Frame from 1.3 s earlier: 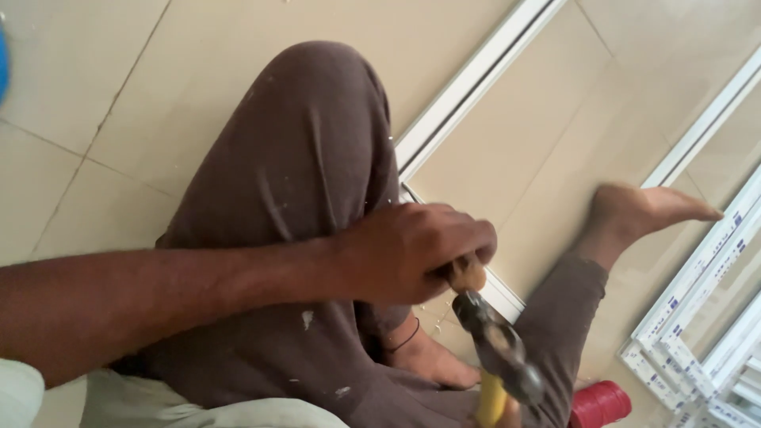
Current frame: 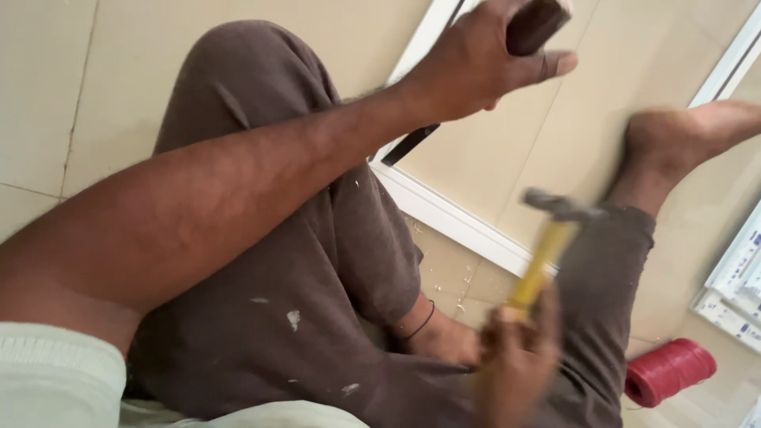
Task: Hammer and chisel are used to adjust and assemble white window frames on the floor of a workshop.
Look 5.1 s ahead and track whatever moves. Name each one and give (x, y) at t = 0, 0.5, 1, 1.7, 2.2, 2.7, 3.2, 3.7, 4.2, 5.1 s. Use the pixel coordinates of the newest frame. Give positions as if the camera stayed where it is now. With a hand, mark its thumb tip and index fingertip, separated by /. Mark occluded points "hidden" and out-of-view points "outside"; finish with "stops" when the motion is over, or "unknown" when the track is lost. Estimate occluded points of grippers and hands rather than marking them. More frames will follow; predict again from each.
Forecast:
yellow-handled hammer: (537, 267) outside (733, 283) (631, 205) (496, 283) (485, 278) (483, 274) (533, 281) (618, 292) (605, 292)
wooden-handled chisel: (505, 50) (527, 85) (530, 96) (517, 114) (493, 193) (525, 121) (535, 143) (533, 171) (521, 181) (407, 64)
left hand: (576, 60)/(539, 46) (575, 115)/(569, 71) (566, 123)/(559, 86) (558, 143)/(558, 97) (511, 228)/(523, 192) (537, 153)/(564, 93) (537, 180)/(589, 110) (528, 205)/(573, 155) (518, 211)/(557, 167) (441, 70)/(415, 80)
right hand: (506, 311)/(547, 278) (733, 278)/(711, 288) (627, 373)/(658, 331) (590, 291)/(642, 224) (479, 315)/(504, 283) (468, 310)/(491, 282) (468, 308)/(492, 280) unknown

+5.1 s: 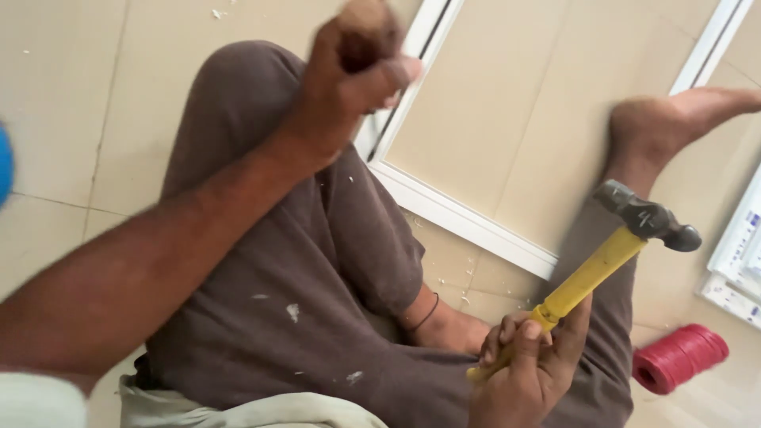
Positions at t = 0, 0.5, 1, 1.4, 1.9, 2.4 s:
yellow-handled hammer: (585, 279) (557, 274) (601, 268) (576, 242) (678, 375) (560, 274)
wooden-handled chisel: (366, 53) (423, 104) (459, 150) (469, 166) (476, 171) (451, 146)
left hand: (402, 58)/(377, 69) (454, 129)/(421, 50) (480, 168)/(481, 118) (487, 194)/(494, 147) (484, 186)/(500, 153) (514, 171)/(469, 160)
right hand: (534, 317)/(591, 284) (518, 312)/(561, 282) (559, 319)/(613, 285) (543, 311)/(598, 270) (578, 342)/(628, 305) (523, 313)/(567, 283)

